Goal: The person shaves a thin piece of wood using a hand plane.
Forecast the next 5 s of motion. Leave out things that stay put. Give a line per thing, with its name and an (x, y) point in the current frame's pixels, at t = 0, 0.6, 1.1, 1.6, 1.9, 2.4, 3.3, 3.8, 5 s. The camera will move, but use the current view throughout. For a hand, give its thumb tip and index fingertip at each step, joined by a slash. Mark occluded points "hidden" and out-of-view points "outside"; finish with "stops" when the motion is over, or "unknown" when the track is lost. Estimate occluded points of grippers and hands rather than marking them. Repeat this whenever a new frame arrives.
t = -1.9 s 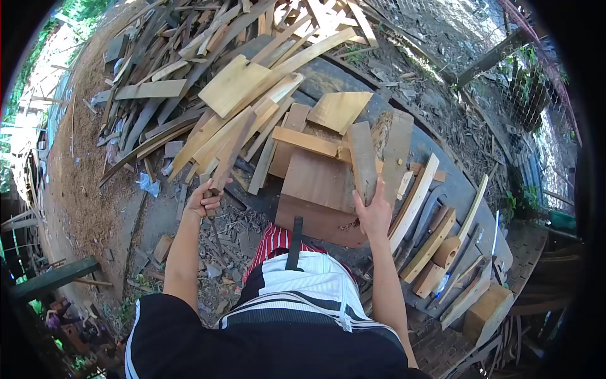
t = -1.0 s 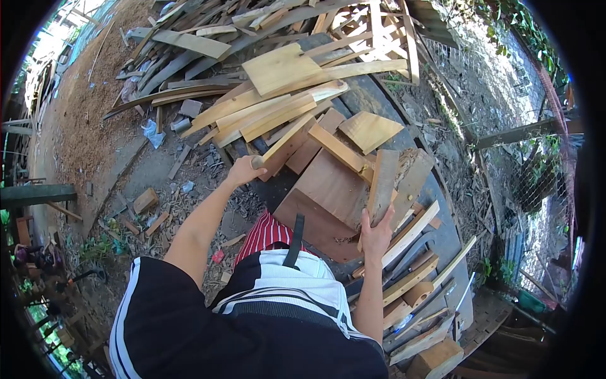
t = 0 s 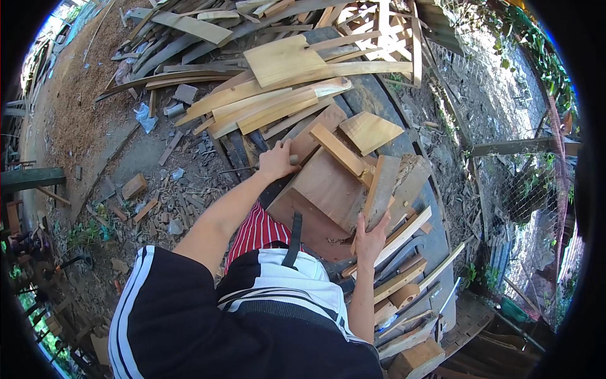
wooden-handled chisel: (273, 164) (275, 164) (258, 145) (266, 164) (253, 164) (246, 165) (253, 159) (235, 153) (246, 144)
weathered gray wooden mallet block: (381, 193) (380, 193) (381, 193) (381, 193) (381, 193) (380, 193) (330, 123) (364, 168) (369, 197)
reddish-brown plank: (313, 135) (316, 133) (296, 132) (302, 136) (293, 124) (277, 107) (273, 81) (271, 91) (280, 127)
brown board with yellow edge: hidden hidden (296, 148) (311, 146) (303, 136) (294, 122) (302, 97) (290, 111) (289, 141)
thin tan wood slat: hidden hidden hidden hidden (283, 168) (284, 147) (302, 125) (310, 157) (310, 157)
left hand: (298, 167)/(289, 142) (298, 169)/(294, 134) (270, 154)/(273, 134) (290, 166)/(284, 163) (276, 149)/(271, 154) (259, 138)/(262, 147) (262, 130)/(272, 135) (247, 129)/(261, 137) (257, 157)/(249, 127)
right hand: (362, 215)/(388, 207) (362, 215)/(387, 208) (362, 215)/(388, 209) (362, 216)/(388, 208) (362, 216)/(388, 208) (362, 215)/(387, 209) (301, 162)/(335, 143) (340, 203)/(371, 185) (347, 228)/(378, 212)

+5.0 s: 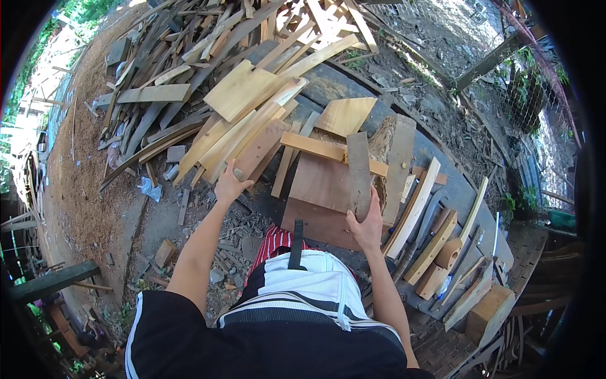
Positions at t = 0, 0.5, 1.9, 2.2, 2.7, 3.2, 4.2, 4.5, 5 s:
wooden-handled chisel: (237, 176) (271, 150) (325, 120) (333, 122) (337, 121) (337, 122) hidden hidden (305, 112)
weathered gray wooden mallet block: (359, 175) (362, 175) (367, 176) (367, 176) (367, 176) (367, 176) (389, 122) (386, 118) (374, 170)
notched yellow wood strip: (334, 153) (336, 153) (351, 161) stops
left hand: (251, 184)/(233, 160) (298, 154)/(303, 132) (329, 89)/(321, 103) (346, 94)/(340, 110) (359, 103)/(350, 119) (349, 102)/(346, 108) (398, 128)/(386, 128) (398, 128)/(387, 124) (296, 79)/(295, 90)
right hand: (351, 213)/(374, 185) (353, 212)/(376, 187) (361, 211)/(382, 189) (362, 211)/(382, 188) (361, 210)/(382, 186) (360, 211)/(382, 188) (403, 194)/(420, 157) (398, 184)/(418, 156) (369, 196)/(382, 186)

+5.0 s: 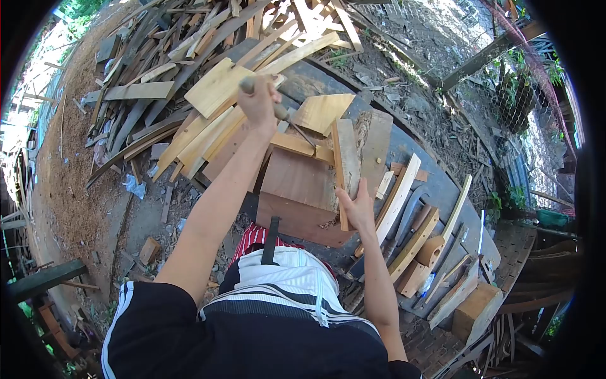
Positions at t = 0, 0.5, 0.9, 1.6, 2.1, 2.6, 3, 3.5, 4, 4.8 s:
wooden-handled chisel: (273, 106) (245, 107) (287, 112) (298, 114) (293, 111) (283, 115) (297, 119) (311, 119) (312, 114) (262, 121)
weathered gray wooden mallet block: (346, 164) (343, 159) (343, 159) (344, 159) (343, 158) (343, 158) (350, 150) (361, 137) (345, 74) (342, 161)
left hand: (265, 74)/(264, 84) (220, 76)/(222, 88) (287, 75)/(283, 93) (310, 89)/(304, 105) (310, 91)/(304, 107) (288, 83)/(283, 100) (314, 97)/(306, 112) (332, 108)/(322, 117) (336, 114)/(325, 111) (245, 89)/(244, 103)

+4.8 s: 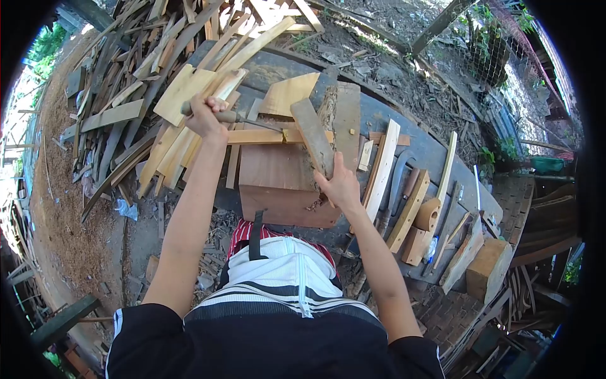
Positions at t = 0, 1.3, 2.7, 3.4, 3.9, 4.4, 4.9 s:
wooden-handled chisel: (223, 116) (248, 97) (277, 95) (240, 105) (224, 128) (229, 98) (268, 106)
weathered gray wooden mallet block: (313, 138) (314, 138) (313, 47) (318, 137) (313, 136) stops
left hand: (201, 88)/(202, 102) (245, 58)/(243, 76) (302, 93)/(293, 91) (237, 74)/(233, 85) (189, 113)/(196, 121) (187, 55)/(208, 74) (241, 51)/(264, 78)
right hand: (316, 175)/(335, 157) (314, 173)/(333, 160) (298, 135)/(328, 92) (317, 164)/(333, 158) (313, 171)/(335, 158) stops

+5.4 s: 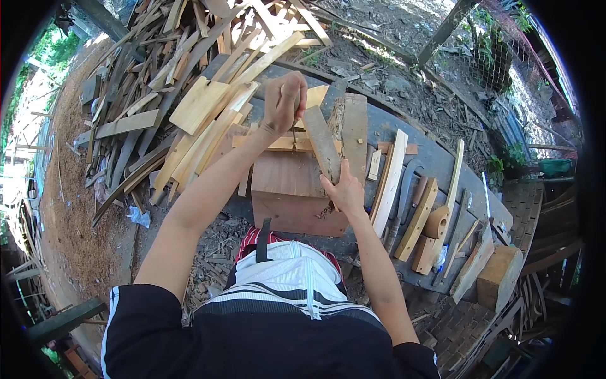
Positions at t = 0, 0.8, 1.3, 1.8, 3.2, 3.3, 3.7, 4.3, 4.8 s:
wooden-handled chisel: (294, 118) (311, 104) (276, 110) (248, 116) (294, 98) (289, 107) (316, 125) (351, 149) (274, 88)
weathered gray wooden mallet block: (321, 145) (387, 76) (314, 89) (324, 145) (390, 75) (304, 81) (301, 87) (319, 125) (325, 143)
left hand: (293, 74)/(303, 100) (329, 101)/(321, 105) (334, 106)/(323, 103) (235, 84)/(238, 100) (312, 93)/(306, 101) (311, 100)/(303, 105) (323, 103)/(313, 103) (365, 153)/(367, 146) (287, 60)/(277, 73)
right hand: (323, 178)/(344, 164) (364, 129)/(386, 102) (336, 151)/(352, 125) (327, 180)/(346, 166) (359, 104)/(372, 81) (329, 122)/(348, 98) (332, 145)/(350, 119) (327, 178)/(342, 170) (328, 176)/(346, 165)

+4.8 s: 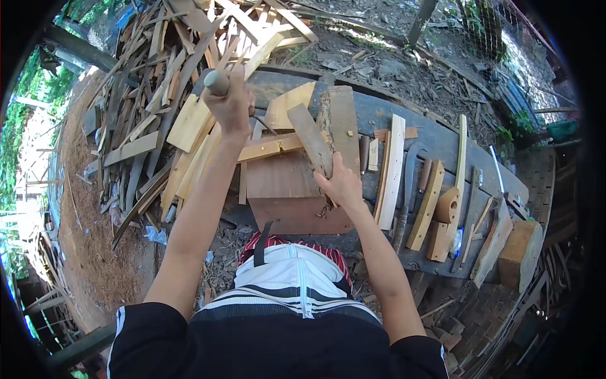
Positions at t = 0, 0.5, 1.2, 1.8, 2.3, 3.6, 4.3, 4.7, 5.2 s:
wooden-handled chisel: (237, 99) (254, 113) (259, 107) (279, 110) (316, 129) (240, 108) (253, 105) (278, 99) hidden
weathered gray wooden mallet block: (311, 141) (313, 132) (318, 115) (296, 60) (310, 137) (307, 143) (307, 143) (339, 50) (288, 88)
left hand: (244, 69)/(236, 84) (269, 93)/(264, 108) (275, 95)/(271, 107) (292, 102)/(285, 106) (332, 124)/(323, 120) (248, 82)/(243, 99) (268, 92)/(264, 104) (294, 94)/(286, 101) (297, 100)/(292, 100)

